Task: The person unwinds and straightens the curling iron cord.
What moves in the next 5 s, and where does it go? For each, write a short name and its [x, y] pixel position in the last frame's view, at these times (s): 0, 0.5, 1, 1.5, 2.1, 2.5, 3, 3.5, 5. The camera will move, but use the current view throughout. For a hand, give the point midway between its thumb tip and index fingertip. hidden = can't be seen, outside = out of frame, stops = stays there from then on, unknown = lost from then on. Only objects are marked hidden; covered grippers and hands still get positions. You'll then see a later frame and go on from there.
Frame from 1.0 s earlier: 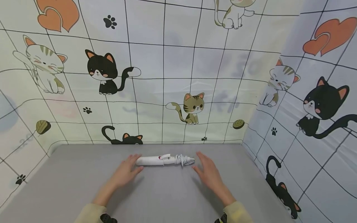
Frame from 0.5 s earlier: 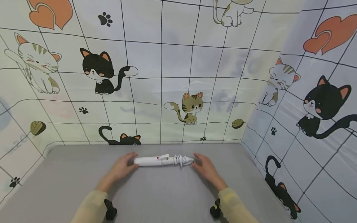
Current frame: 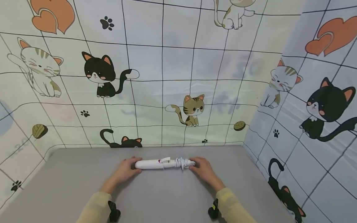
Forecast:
white curling iron with cord: [165, 164] [164, 165] [163, 165] [160, 169] [161, 174] [159, 174] [160, 178] stops
left hand: [144, 165] [143, 167] [142, 166] [137, 171] [142, 175] stops
right hand: [192, 164] [191, 166] [192, 166] [191, 170] [193, 173] [193, 174] [194, 174] [197, 170] [196, 170]

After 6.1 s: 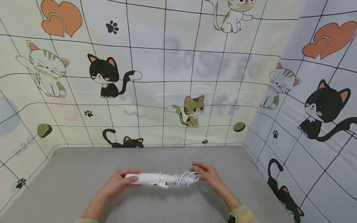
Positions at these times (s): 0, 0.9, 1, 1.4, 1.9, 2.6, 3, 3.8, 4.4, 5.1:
white curling iron with cord: [161, 180] [161, 184] [161, 185] [161, 186] [159, 183] [155, 177] [154, 183] [153, 178] stops
left hand: [142, 177] [143, 180] [142, 180] [143, 181] [142, 180] [135, 175] [134, 179] [135, 176] [134, 177] [132, 178]
right hand: [195, 166] [191, 178] [192, 179] [193, 180] [195, 176] [203, 178] [210, 174] [213, 181] [202, 181] [195, 188]

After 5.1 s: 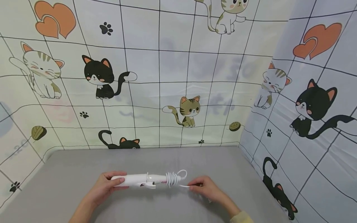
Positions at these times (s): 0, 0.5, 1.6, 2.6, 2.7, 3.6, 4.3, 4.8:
right hand: [191, 187] [205, 178] [213, 179] [190, 176] [189, 177] [193, 187] [205, 176] [211, 173]

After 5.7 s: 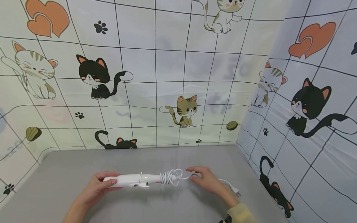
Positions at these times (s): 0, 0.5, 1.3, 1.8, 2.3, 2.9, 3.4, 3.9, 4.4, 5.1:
right hand: [190, 175] [189, 179] [195, 171] [204, 165] [209, 167] [203, 167] [188, 166] [187, 173] [190, 170] [195, 162]

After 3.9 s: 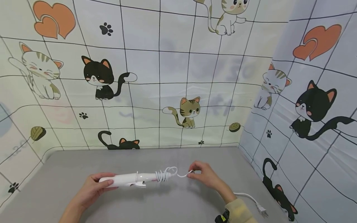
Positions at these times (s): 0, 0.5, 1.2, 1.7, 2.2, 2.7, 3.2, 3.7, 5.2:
right hand: [190, 174] [193, 171] [198, 163] [207, 168] [201, 173] [187, 167] [181, 165] [176, 171] [194, 164]

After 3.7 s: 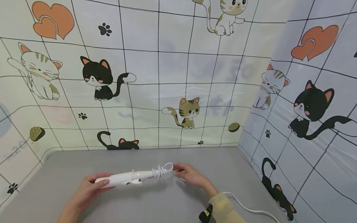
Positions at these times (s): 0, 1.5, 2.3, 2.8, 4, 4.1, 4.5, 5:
white curling iron with cord: [133, 177] [130, 175] [129, 171] [130, 172] [129, 175] [129, 175] [129, 176] [125, 172]
right hand: [176, 171] [193, 164] [193, 172] [184, 166] [177, 174] [178, 172] [186, 164] [195, 162]

